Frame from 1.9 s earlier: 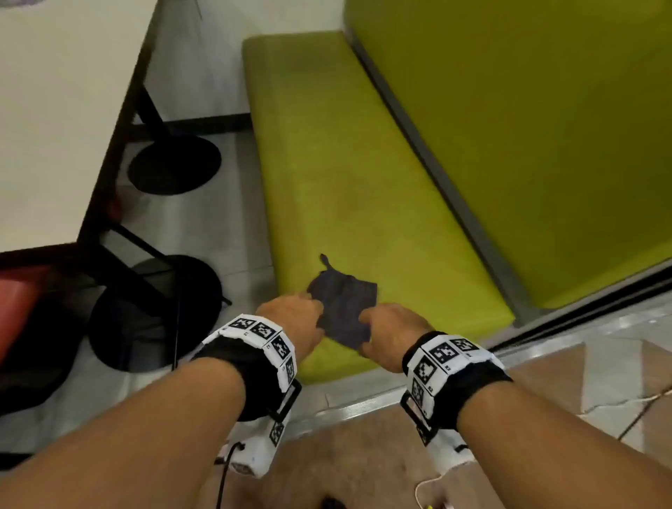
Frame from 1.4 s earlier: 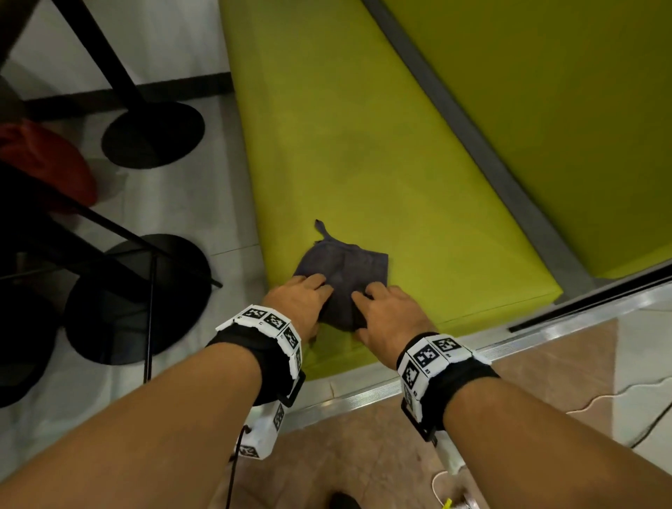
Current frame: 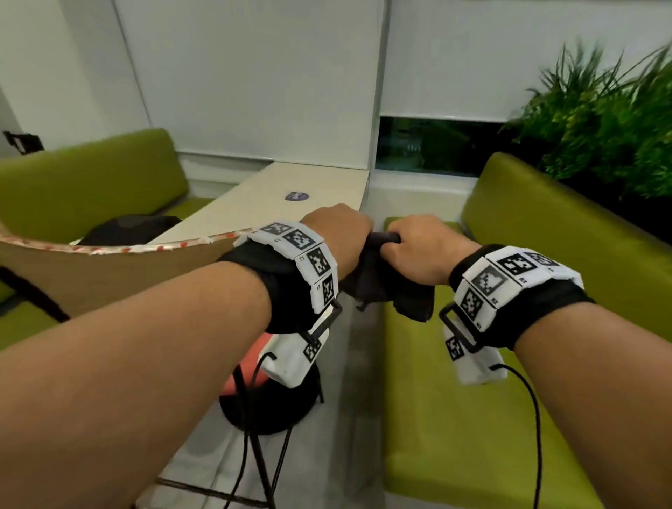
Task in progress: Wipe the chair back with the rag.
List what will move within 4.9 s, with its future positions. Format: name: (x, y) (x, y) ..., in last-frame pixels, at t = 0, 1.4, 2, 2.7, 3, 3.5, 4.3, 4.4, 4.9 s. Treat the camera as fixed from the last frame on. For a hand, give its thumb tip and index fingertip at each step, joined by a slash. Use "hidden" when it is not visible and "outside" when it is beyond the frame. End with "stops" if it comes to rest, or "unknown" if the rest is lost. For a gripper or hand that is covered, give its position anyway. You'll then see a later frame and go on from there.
dark gray rag: (384, 277) (261, 251) (256, 256) (247, 258) (226, 253) (228, 256) (215, 261) (202, 260) (210, 263)
left hand: (350, 237)/(356, 236) (200, 284)/(190, 249) (186, 290)/(180, 240) (164, 283)/(146, 267) (169, 284)/(148, 265) (168, 286)/(147, 266) (146, 284)/(111, 265) (145, 284)/(110, 263) (143, 283)/(123, 264)
right hand: (383, 244)/(391, 256) (238, 244)/(241, 231) (225, 268)/(221, 242) (230, 286)/(217, 243) (195, 251)/(214, 241) (197, 262)/(185, 233) (182, 281)/(204, 254) (160, 278)/(213, 256) (177, 284)/(175, 237)

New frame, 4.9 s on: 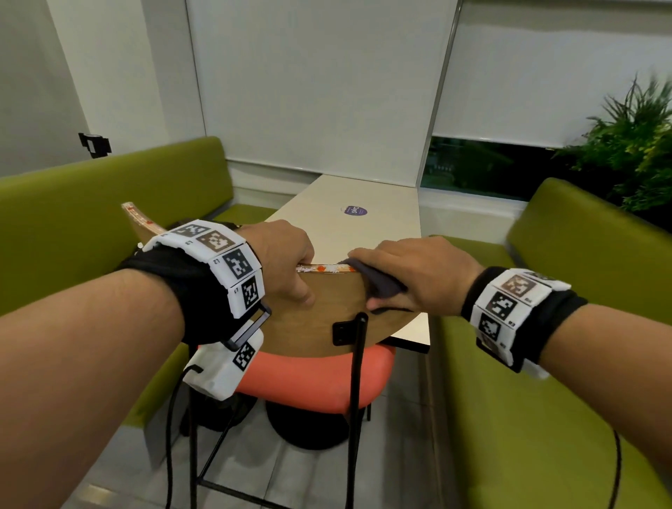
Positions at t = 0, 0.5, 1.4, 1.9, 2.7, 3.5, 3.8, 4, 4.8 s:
dark gray rag: (382, 283) (373, 276) (351, 277) (324, 279) (303, 276) (286, 269) (294, 280) (283, 280) (257, 275)
left hand: (318, 300)/(293, 279) (301, 303)/(277, 279) (294, 303)/(274, 278) (271, 300)/(253, 277) (253, 291)/(239, 271) (240, 285)/(233, 265) (237, 280)/(233, 263) (225, 278)/(221, 259) (219, 278)/(213, 261)
right hand: (363, 304)/(347, 255) (355, 277)/(358, 264) (339, 292)/(330, 257) (298, 289)/(315, 271) (280, 282)/(286, 264) (263, 267)/(292, 266) (277, 304)/(274, 265) (258, 297)/(263, 264) (227, 287)/(260, 269)

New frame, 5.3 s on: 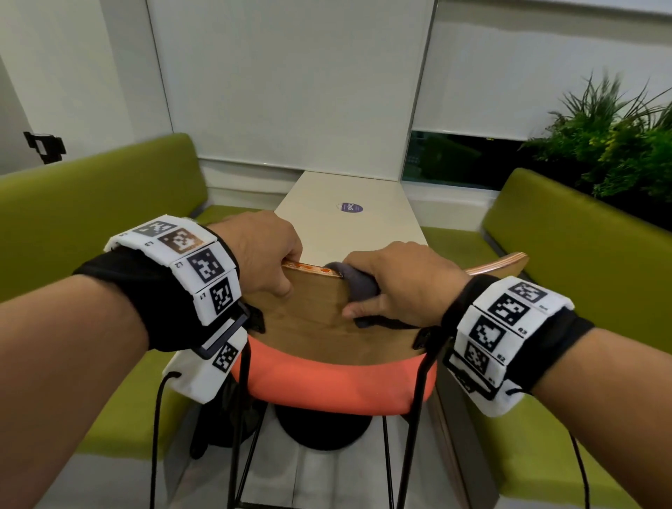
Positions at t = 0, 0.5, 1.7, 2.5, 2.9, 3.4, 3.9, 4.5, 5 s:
dark gray rag: (361, 289) (334, 282) (333, 291) (290, 282) (275, 271) (261, 275) (271, 268) (238, 261) (224, 262)
left hand: (298, 290)/(288, 274) (285, 292)/(273, 268) (269, 286)/(256, 263) (257, 282)/(248, 256) (233, 275)/(224, 247) (234, 275)/(220, 248) (234, 273)/(221, 246) (214, 260)/(200, 218) (203, 250)/(188, 197)
right hand: (338, 312)/(350, 289) (331, 305)/(328, 276) (322, 307)/(315, 279) (273, 293)/(294, 283) (274, 282)/(271, 271) (245, 269)/(274, 270) (263, 276)/(262, 278) (235, 277)/(236, 269) (206, 263)/(234, 266)

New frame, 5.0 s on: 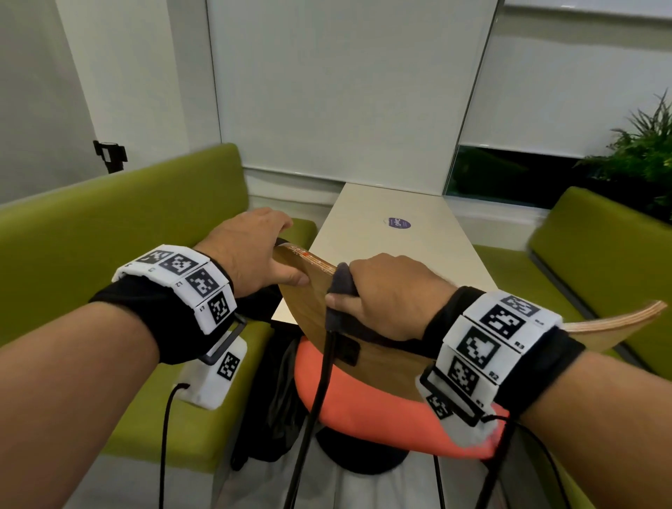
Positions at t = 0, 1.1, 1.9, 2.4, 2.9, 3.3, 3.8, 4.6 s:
dark gray rag: (342, 297) (420, 314) (409, 319) (347, 277) (346, 279) (383, 303) (367, 289) (428, 311)
left hand: (311, 280)/(290, 222) (425, 324)/(405, 303) (406, 289)/(373, 286) (340, 249)/(320, 257) (339, 246)/(317, 272) (369, 276)/(348, 284) (356, 255)/(340, 286) (411, 275)/(394, 309)
right hand: (324, 297)/(352, 302) (401, 335)/(440, 328) (435, 348)/(459, 345) (429, 351)/(443, 343) (427, 349)/(435, 339) (425, 346)/(442, 337) (428, 344)/(442, 333) (439, 355)/(448, 333)

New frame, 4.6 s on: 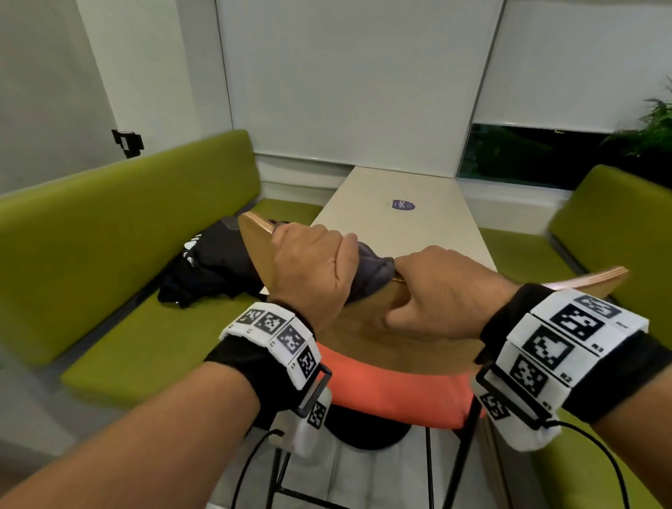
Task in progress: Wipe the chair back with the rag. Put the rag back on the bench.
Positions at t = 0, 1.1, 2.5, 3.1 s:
dark gray rag: (368, 272) (383, 280) outside (659, 470)
left hand: (350, 237)/(338, 271) (369, 275)/(363, 263) outside (632, 448)/(627, 448)
right hand: (373, 312)/(388, 294) (387, 279)/(401, 274) outside (658, 450)/(656, 450)

